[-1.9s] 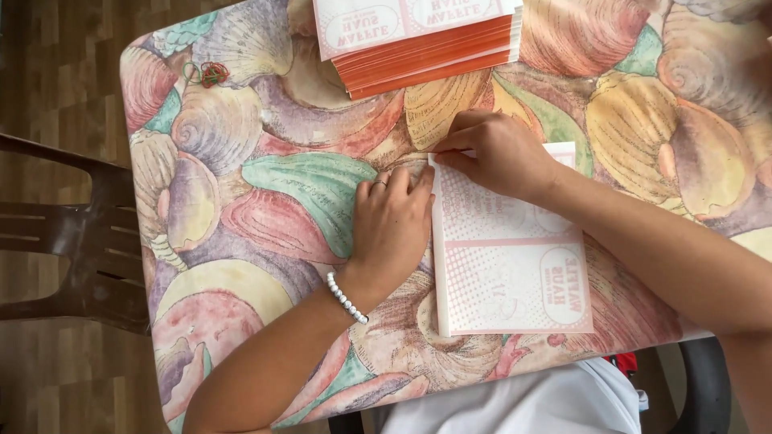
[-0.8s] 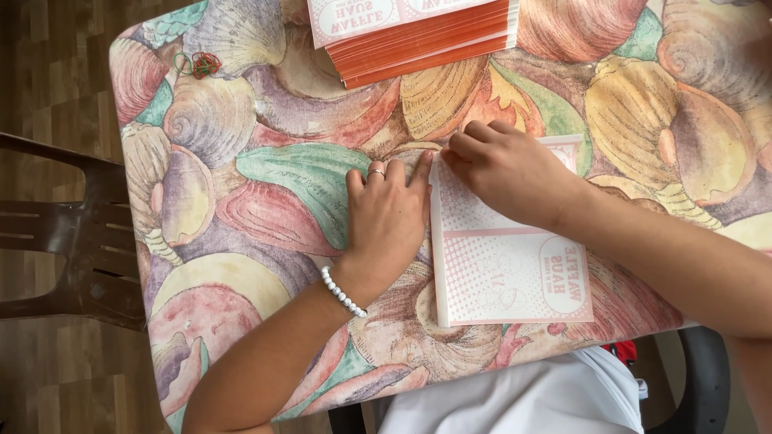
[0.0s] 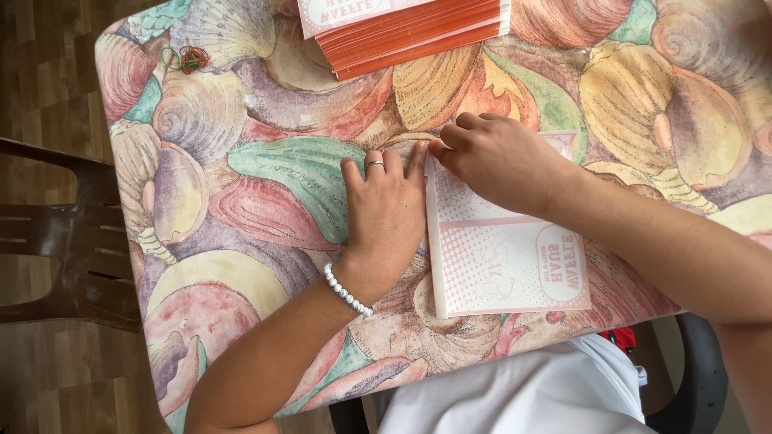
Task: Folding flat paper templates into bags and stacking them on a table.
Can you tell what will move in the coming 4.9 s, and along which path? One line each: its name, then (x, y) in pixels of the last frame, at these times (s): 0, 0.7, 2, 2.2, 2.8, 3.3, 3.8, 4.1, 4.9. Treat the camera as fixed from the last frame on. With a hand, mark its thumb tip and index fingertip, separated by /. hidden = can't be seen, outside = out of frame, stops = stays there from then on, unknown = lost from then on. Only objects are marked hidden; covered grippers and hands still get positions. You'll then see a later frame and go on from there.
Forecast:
left hand: (422, 183)/(422, 145) (427, 182)/(444, 123) (433, 178)/(463, 140) (439, 173)/(467, 141) (460, 173)/(469, 159) (455, 173)/(489, 136) (459, 174)/(500, 136) (465, 172)/(505, 138) (458, 173)/(485, 149)
right hand: (452, 157)/(453, 158) (462, 153)/(462, 156) (549, 159)/(512, 139) (544, 161)/(506, 138) (522, 146)/(539, 154) (554, 151)/(526, 128) (570, 151)/(548, 144) (573, 146)/(527, 138) (526, 164)/(526, 164)

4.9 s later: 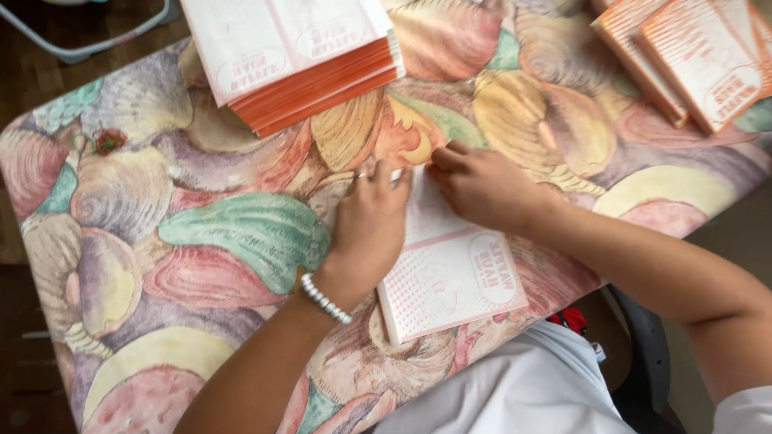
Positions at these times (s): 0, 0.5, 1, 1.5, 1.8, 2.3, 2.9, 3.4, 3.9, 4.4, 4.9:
orange and white Waffle Haus paper bag template: (444, 244) (444, 242) (432, 237) (420, 121) (425, 123) (429, 173) (431, 201) (414, 164) (430, 192) (422, 195) (412, 204)
left hand: (387, 201)/(406, 175) (372, 200)/(392, 177) (376, 189)/(371, 177) (366, 149)/(362, 133) (366, 159)/(370, 143) (329, 137)/(352, 134) (410, 172)/(415, 141) (374, 159)/(361, 141) (389, 169)/(379, 153) (387, 166)/(365, 150) (383, 164)/(376, 135)
right hand: (446, 181)/(446, 181) (427, 183)/(427, 185) (442, 156)/(443, 148) (446, 129)/(448, 113) (458, 134)/(457, 113) (468, 148)/(458, 139) (407, 203)/(398, 85) (424, 161)/(439, 90) (425, 184)/(416, 119) (437, 165)/(436, 90) (431, 181)/(425, 124)

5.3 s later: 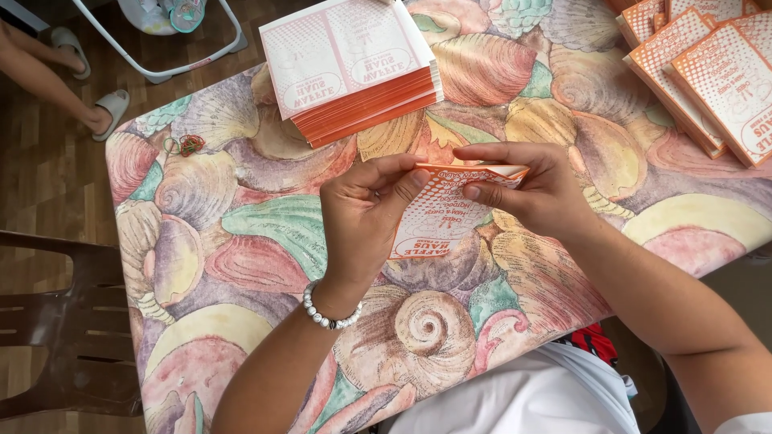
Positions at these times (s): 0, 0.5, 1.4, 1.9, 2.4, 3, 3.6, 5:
orange and white Waffle Haus paper bag template: (446, 207) (428, 189) (425, 180) (439, 191) (482, 211) (469, 185) (507, 196) (520, 201)
left hand: (424, 172)/(420, 157) (402, 157)/(401, 152) (382, 159)/(375, 155) (404, 173)/(400, 169) (422, 185)/(422, 183) (410, 190)/(403, 189) (454, 212)/(465, 188) (467, 238)/(475, 184)
right hand: (463, 192)/(461, 150) (463, 194)/(472, 172) (488, 205)/(493, 139) (497, 179)/(509, 170) (470, 153)/(473, 106) (431, 213)/(439, 212) (481, 238)/(487, 237) (563, 239)/(547, 230)

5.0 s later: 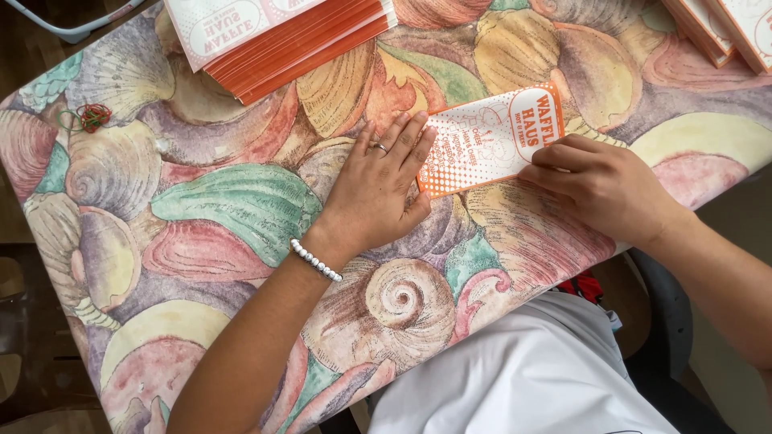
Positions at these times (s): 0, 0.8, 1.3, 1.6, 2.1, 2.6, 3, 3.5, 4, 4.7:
orange and white Waffle Haus paper bag template: (489, 142) (481, 143) (487, 140) (486, 135) (489, 127) (487, 126) (490, 144) (490, 142) (486, 138) (489, 145)
left hand: (430, 194)/(435, 127) (422, 201)/(435, 129) (422, 201)/(440, 134) (427, 196)/(437, 134) (426, 189)/(442, 129) (423, 190)/(441, 127) (429, 199)/(449, 133) (428, 197)/(446, 137) (435, 193)/(450, 142) (440, 122)/(432, 125)
right hand: (540, 182)/(522, 174) (466, 133)/(440, 115) (562, 98)/(542, 86) outside unknown

